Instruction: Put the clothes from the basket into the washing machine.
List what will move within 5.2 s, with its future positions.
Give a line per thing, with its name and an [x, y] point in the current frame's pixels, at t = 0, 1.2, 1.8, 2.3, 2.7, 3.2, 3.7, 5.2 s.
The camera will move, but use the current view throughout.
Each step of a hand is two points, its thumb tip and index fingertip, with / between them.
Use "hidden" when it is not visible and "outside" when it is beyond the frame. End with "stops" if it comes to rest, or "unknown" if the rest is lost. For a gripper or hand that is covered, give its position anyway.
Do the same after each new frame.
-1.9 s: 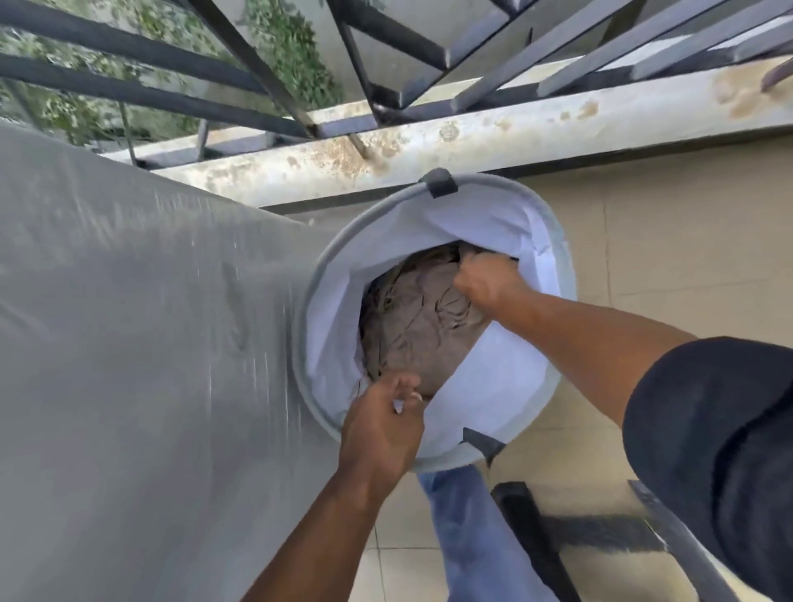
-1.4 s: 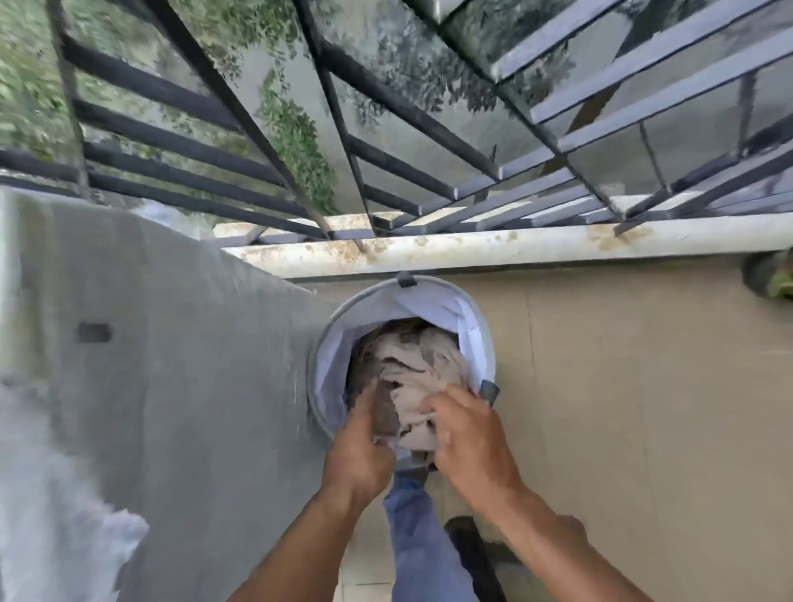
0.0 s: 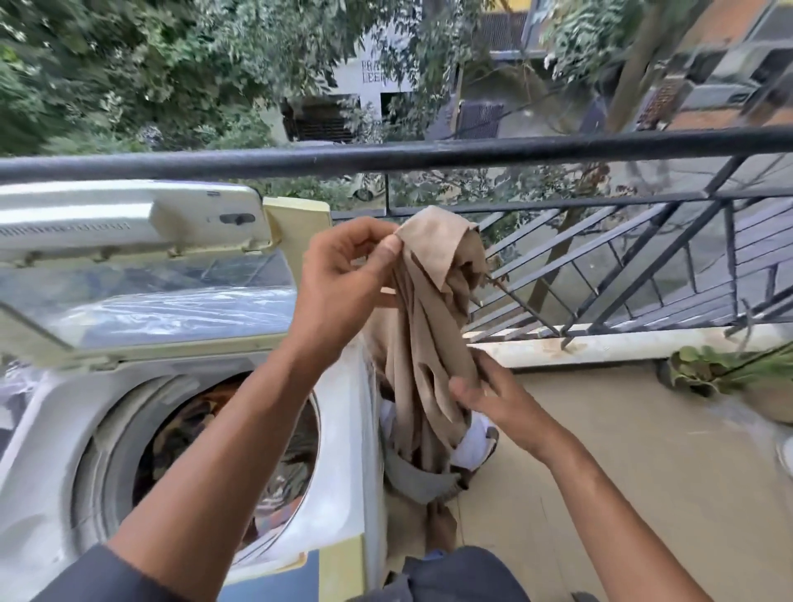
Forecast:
large beige cloth: [424, 335] [506, 362] [480, 338] [451, 362] [417, 348] [394, 342] [440, 350] [474, 326]
left hand: [392, 242]/[405, 247] [402, 423]/[386, 390] [376, 201]/[376, 227] [449, 315]/[450, 314] [422, 273]/[448, 276] [376, 266]/[394, 273] [458, 332]/[414, 247] [485, 322]/[446, 273]
right hand: [445, 379]/[448, 351] [652, 247]/[625, 238] [625, 256]/[628, 287] [463, 279]/[453, 251] [439, 352]/[437, 301] [491, 371]/[484, 375] [505, 267]/[484, 278] [530, 249]/[496, 238]

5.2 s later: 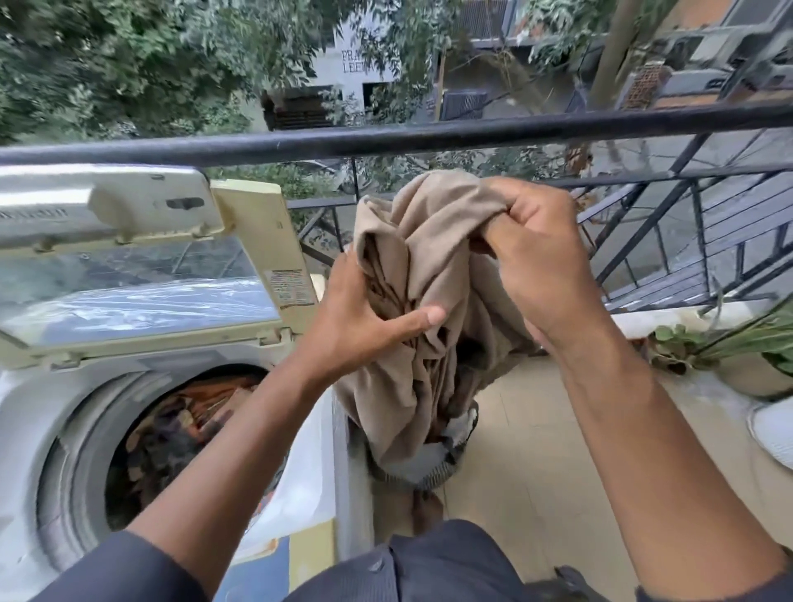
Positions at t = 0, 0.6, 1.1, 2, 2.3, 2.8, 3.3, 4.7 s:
large beige cloth: [428, 304] [369, 287] [387, 327] [390, 315] [372, 277] [388, 299] [410, 308] [411, 294]
left hand: [438, 300]/[403, 254] [329, 209]/[347, 218] [332, 260]/[343, 271] [356, 270]/[353, 286] [346, 228]/[349, 246] [345, 248]/[340, 253] [437, 294]/[408, 245] [401, 271]/[369, 232]
right hand: [477, 223]/[442, 214] [437, 386]/[441, 330] [481, 308]/[473, 312] [467, 322]/[469, 259] [423, 416]/[449, 381] [480, 310]/[483, 296] [416, 176]/[435, 241] [466, 185]/[458, 221]

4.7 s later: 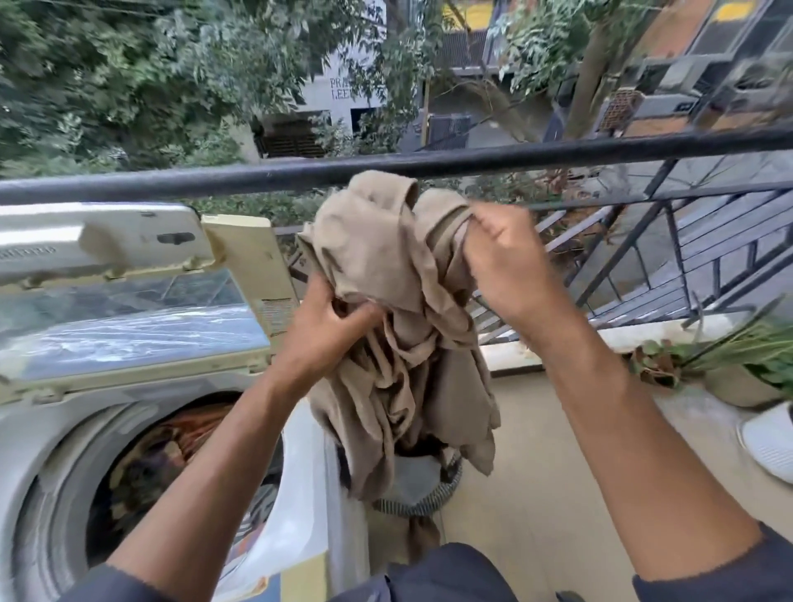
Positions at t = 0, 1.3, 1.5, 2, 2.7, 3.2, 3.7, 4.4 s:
large beige cloth: [399, 323] [416, 325] [409, 339] [397, 349] [386, 337] [398, 337] [381, 332] [385, 328]
left hand: [389, 301]/[358, 262] [369, 288]/[342, 285] [390, 318]/[363, 279] [393, 323]/[378, 291] [372, 307]/[348, 284] [427, 340]/[400, 302] [363, 288]/[350, 258] [361, 296]/[347, 289]
right hand: [449, 219]/[443, 252] [573, 221]/[541, 218] [476, 252]/[456, 265] [474, 324]/[467, 286] [477, 339]/[479, 352] [407, 277]/[391, 266] [478, 357]/[463, 327] [497, 315]/[492, 324]

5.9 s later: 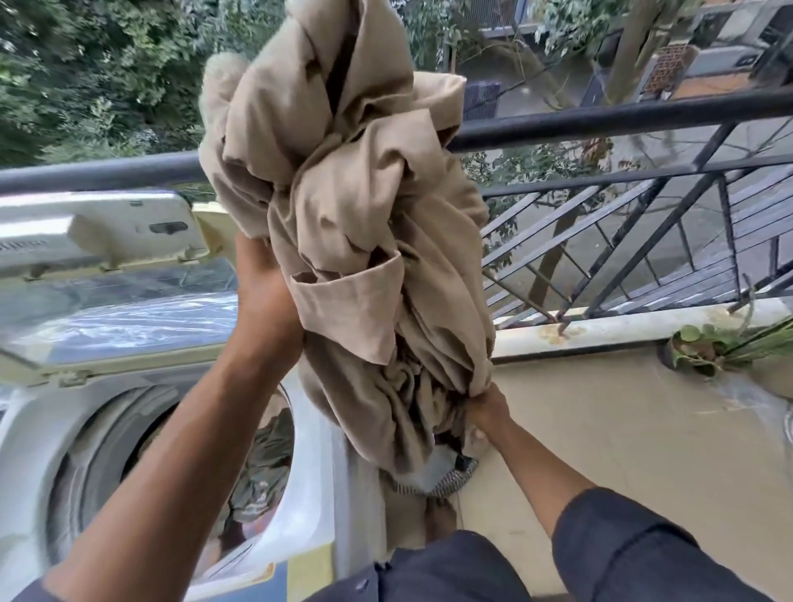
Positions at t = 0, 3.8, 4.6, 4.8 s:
large beige cloth: [362, 236] outside [171, 466] [193, 465]
left hand: [346, 228]/[295, 203] outside [163, 488]/[163, 459] [187, 485]/[176, 465]
right hand: [455, 400]/[464, 392] [142, 461]/[173, 423] [203, 494]/[244, 446] [197, 483]/[244, 479]

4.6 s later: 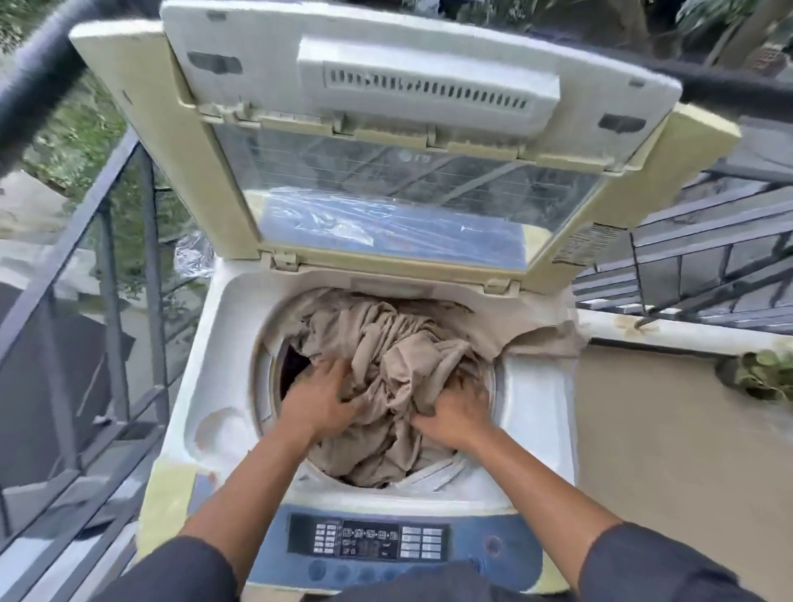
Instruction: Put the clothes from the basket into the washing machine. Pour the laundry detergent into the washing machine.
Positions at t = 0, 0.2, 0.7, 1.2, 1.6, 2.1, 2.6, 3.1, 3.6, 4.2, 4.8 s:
large beige cloth: [387, 379] [384, 378] [382, 367] [379, 383] [378, 378] [389, 418] stops
left hand: [368, 397]/[348, 366] [364, 396]/[335, 372] [351, 381]/[337, 356] [364, 424]/[358, 410] [370, 412]/[366, 401] [363, 304]/[376, 301] [359, 281]/[373, 288] [360, 299]/[371, 312] [354, 330]/[365, 334] [551, 385]/[556, 387] outside
right hand: [405, 412]/[427, 373] [392, 399]/[415, 403] [415, 366]/[439, 333] [415, 431]/[418, 383] [404, 409]/[413, 390] [404, 304]/[399, 306] [417, 293]/[404, 295] [422, 306]/[410, 317] [431, 325]/[420, 330] [615, 411]/[593, 402] outside

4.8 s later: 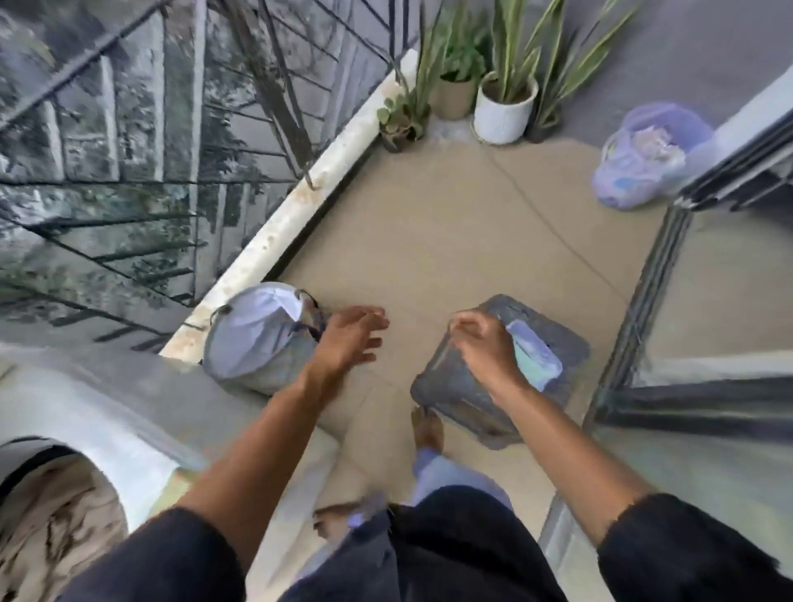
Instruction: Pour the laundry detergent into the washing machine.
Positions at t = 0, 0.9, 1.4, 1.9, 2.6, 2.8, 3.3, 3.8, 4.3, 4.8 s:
clear plastic detergent tub: [533, 354] [534, 349] [529, 346] [458, 288] outside outside outside outside outside outside
small green scoop: hidden [506, 345] [506, 345] [506, 345] [506, 345] [506, 345] outside outside outside outside
left hand: [383, 317]/[392, 315] [507, 353]/[500, 355] [510, 345]/[495, 344] [403, 279]/[397, 287] outside outside outside outside outside outside
right hand: [459, 332]/[452, 323] [559, 366]/[553, 365] [563, 367]/[555, 365] [512, 280]/[501, 282] [26, 418]/outside outside outside outside outside outside

